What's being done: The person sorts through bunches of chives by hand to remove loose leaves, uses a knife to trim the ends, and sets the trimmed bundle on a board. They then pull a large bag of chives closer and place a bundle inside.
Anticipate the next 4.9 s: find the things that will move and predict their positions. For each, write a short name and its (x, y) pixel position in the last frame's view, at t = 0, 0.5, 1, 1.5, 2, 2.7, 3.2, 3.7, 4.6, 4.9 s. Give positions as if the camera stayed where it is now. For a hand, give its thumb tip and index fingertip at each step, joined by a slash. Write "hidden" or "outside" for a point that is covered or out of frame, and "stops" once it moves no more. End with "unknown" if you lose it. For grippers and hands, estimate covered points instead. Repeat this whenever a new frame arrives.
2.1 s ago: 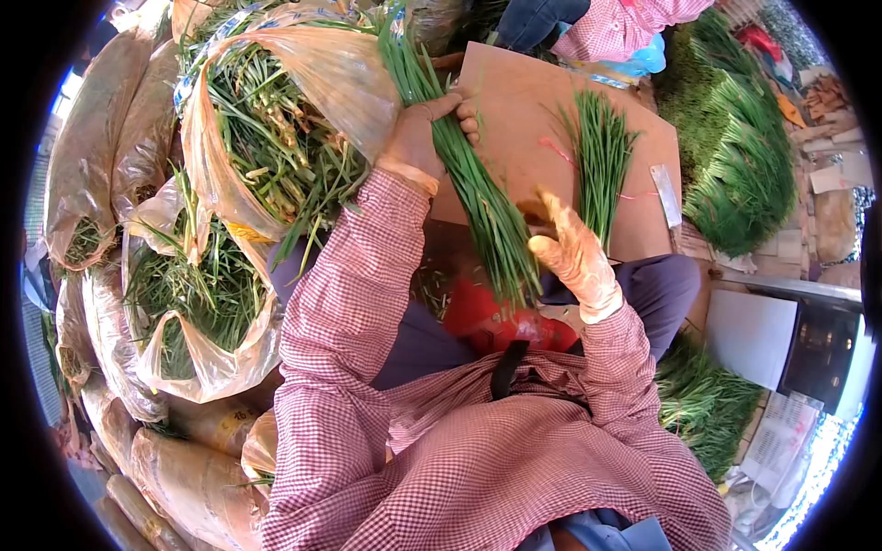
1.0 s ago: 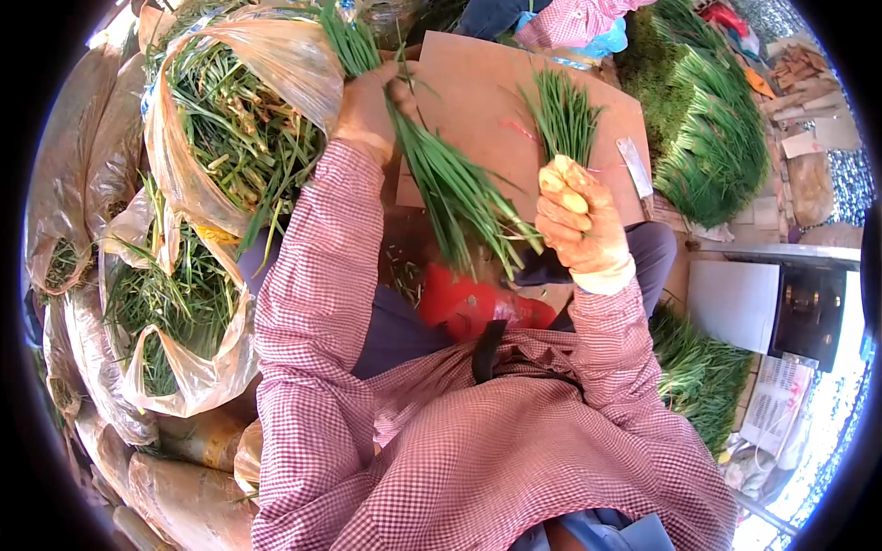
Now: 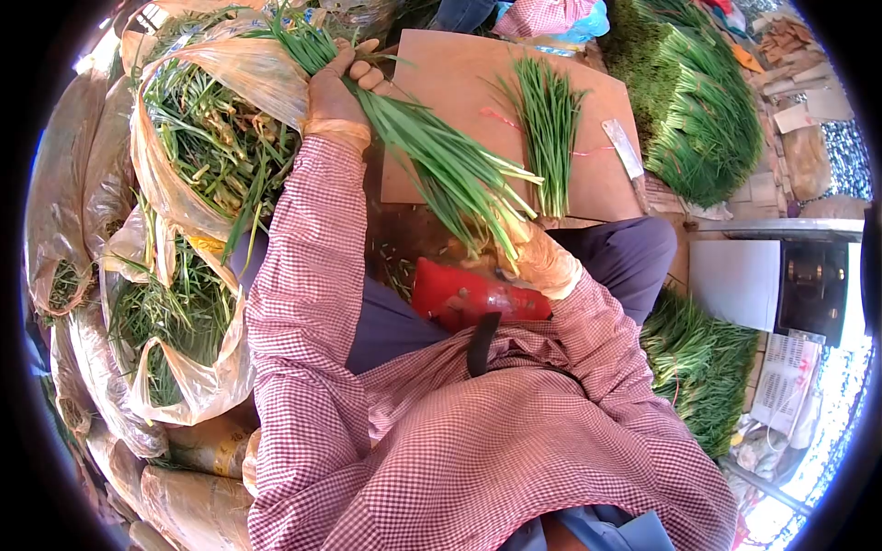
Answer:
bunch of green chives: (407, 141) (406, 139) (406, 139) (436, 150) (465, 165) (385, 177) (384, 167) (346, 155) (323, 111) (325, 88)
left hand: (347, 44)/(367, 44) (351, 53)/(377, 51) (350, 47)/(364, 52) (356, 46)/(392, 32) (383, 38)/(425, 34) (256, 58)/(286, 37) (249, 58)/(294, 25) (210, 63)/(212, 104) (178, 72)/(180, 71) (164, 69)/(174, 39)
right hand: (487, 257)/(467, 204) (489, 206)/(482, 178) (519, 280)/(523, 267) (608, 236)/(559, 200) (556, 232)/(541, 226) (607, 250)/(566, 233) (566, 289)/(543, 298) (521, 287)/(524, 286) (501, 269)/(503, 265) (498, 258)/(492, 232)

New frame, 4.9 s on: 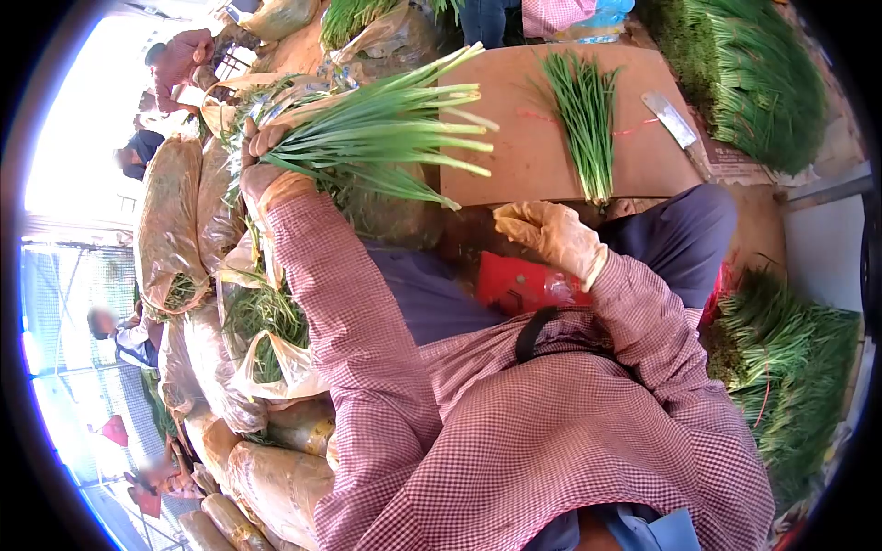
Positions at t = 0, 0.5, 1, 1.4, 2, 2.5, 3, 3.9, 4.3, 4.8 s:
bunch of green chives: (356, 131) (364, 131) (360, 122) (370, 123) (372, 130) (362, 168) (344, 189) (370, 185) (405, 117) (545, 129)
left hand: (241, 140)/(240, 123) (246, 123)/(248, 145) (236, 123)/(240, 99) (243, 125)/(243, 115) (255, 117)/(253, 140) (243, 122)/(246, 148) (232, 154)/(231, 144) (285, 124)/(308, 110) (405, 82)/(436, 73) (329, 76)/(317, 58)
right hand: (508, 235)/(510, 215) (470, 215)/(471, 210) (495, 197)/(476, 181) (469, 173)/(452, 176) (488, 188)/(475, 166) (504, 217)/(503, 222) (522, 199)/(501, 199) (572, 207)/(578, 155) (459, 237)/(481, 135) (521, 180)/(508, 166)

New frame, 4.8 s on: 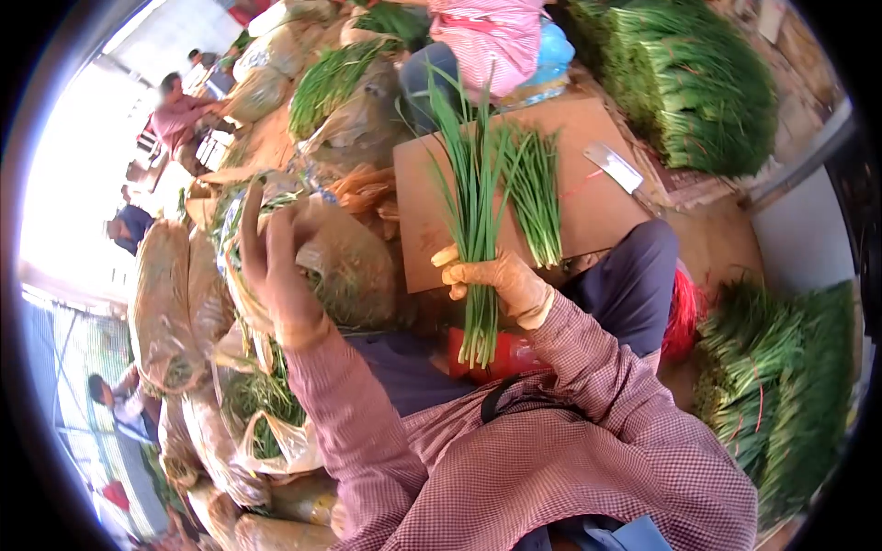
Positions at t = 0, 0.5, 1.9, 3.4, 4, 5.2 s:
bunch of green chives: (475, 220) (463, 240) (529, 170) stops
left hand: (282, 216)/(273, 192) (500, 326)/(497, 330) (518, 268)/(522, 270) (554, 251)/(555, 243) (502, 230)/(487, 223) (555, 194)/(549, 170)
right hand: (454, 275)/(444, 263) (452, 271)/(447, 271) (562, 205)/(581, 200) (559, 212)/(574, 217) (558, 209)/(575, 216) (571, 151)/(574, 155)

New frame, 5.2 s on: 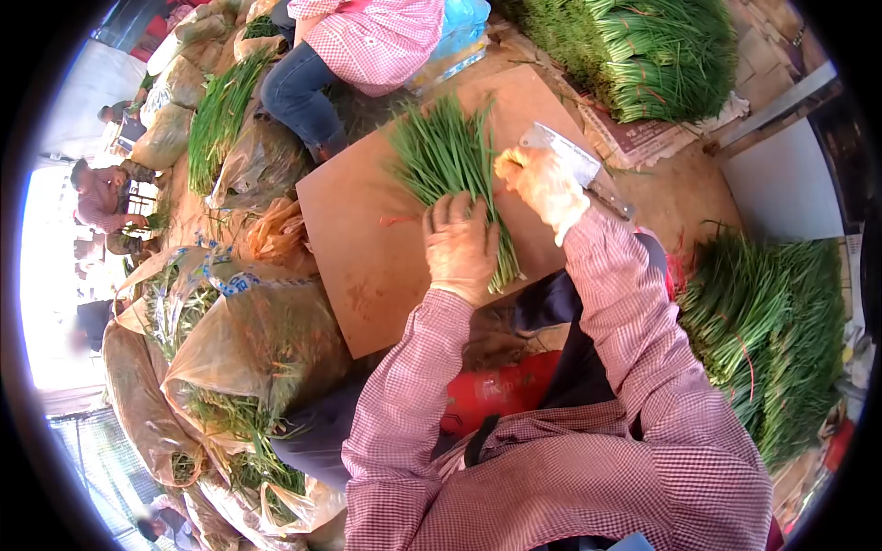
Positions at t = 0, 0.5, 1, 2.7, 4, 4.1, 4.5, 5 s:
left hand: (489, 230)/(476, 199) (509, 226)/(502, 191) (508, 221)/(502, 187) (493, 221)/(478, 193) (202, 417)/(207, 416) (226, 420)/(224, 415) (267, 404)/(256, 400) (382, 367)/(381, 366)
right hand: (503, 165)/(507, 165) (460, 131)/(454, 118) (484, 42)/(476, 49) (410, 239)/(402, 237) (431, 335)/(438, 340) (433, 334)/(440, 339) (439, 343)/(442, 341) (494, 364)/(482, 355)

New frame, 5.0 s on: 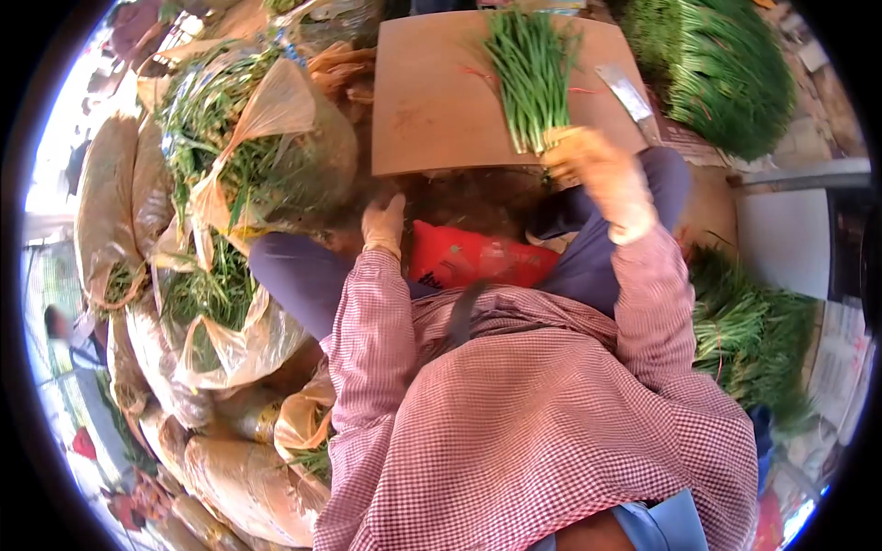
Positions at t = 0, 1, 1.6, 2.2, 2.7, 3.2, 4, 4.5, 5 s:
large bag of chives with blue-lettered tape: (259, 141) (259, 141) (259, 141) (259, 141) (223, 121) (218, 119) (236, 122) (232, 125) (224, 137)
left hand: (396, 196)/(392, 200) (421, 267)/(422, 275) (415, 287)/(415, 293) (169, 166)/(224, 178) (167, 170)/(179, 160) (169, 157)/(163, 157) (172, 162)/(165, 151) (152, 152)/(142, 147) (144, 201)/(139, 200)
right hand: (569, 150)/(556, 145) (650, 319)/(645, 323) (653, 284)/(649, 293) (472, 27)/(474, 53) (351, 151)/(380, 184) (197, 47)/(217, 66) (157, 76)/(159, 74) (165, 84)/(175, 74) (154, 84)/(164, 76)

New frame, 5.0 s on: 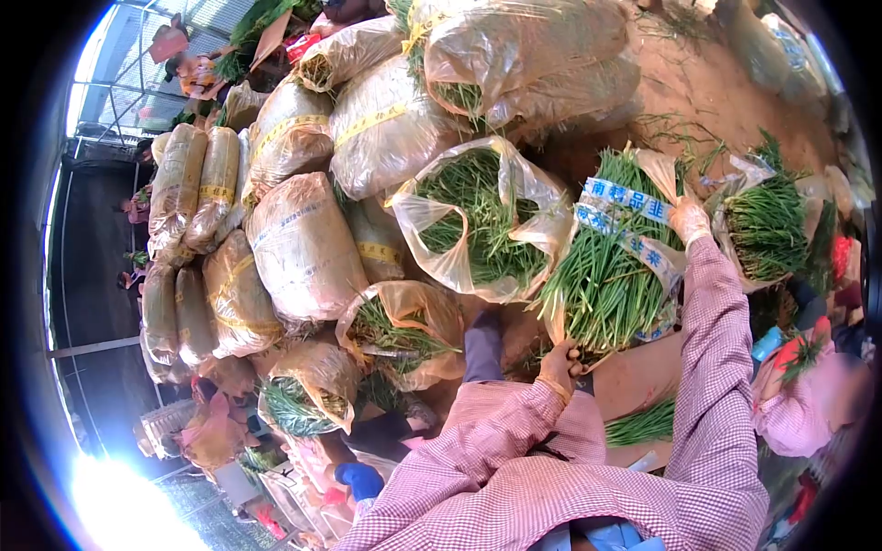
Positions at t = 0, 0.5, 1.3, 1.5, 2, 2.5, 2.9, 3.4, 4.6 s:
large bag of chives with blue-lettered tape: (617, 251) (603, 289) (611, 292) (611, 292) (611, 292) (611, 292) (611, 292) (611, 292) (604, 289)
open plastic bag of chive scraps: (482, 220) (482, 220) (482, 220) (480, 215) (469, 216) (461, 214) (448, 203) (382, 196) (566, 209)
left hand: (571, 340)/(573, 347) (524, 353)/(525, 361) (485, 317)/(481, 323) (449, 256)/(434, 247) (451, 246)/(450, 252) (393, 242)/(400, 246) (384, 248)/(388, 252) (326, 232)/(330, 237) (554, 364)/(535, 370)
right hand: (672, 209)/(679, 206) (670, 240)/(668, 232) (528, 238)/(535, 230) (507, 238)/(506, 205) (510, 185)/(509, 183) (555, 247)/(558, 238) (544, 154)/(540, 158) (438, 83)/(438, 86) (718, 248)/(730, 242)

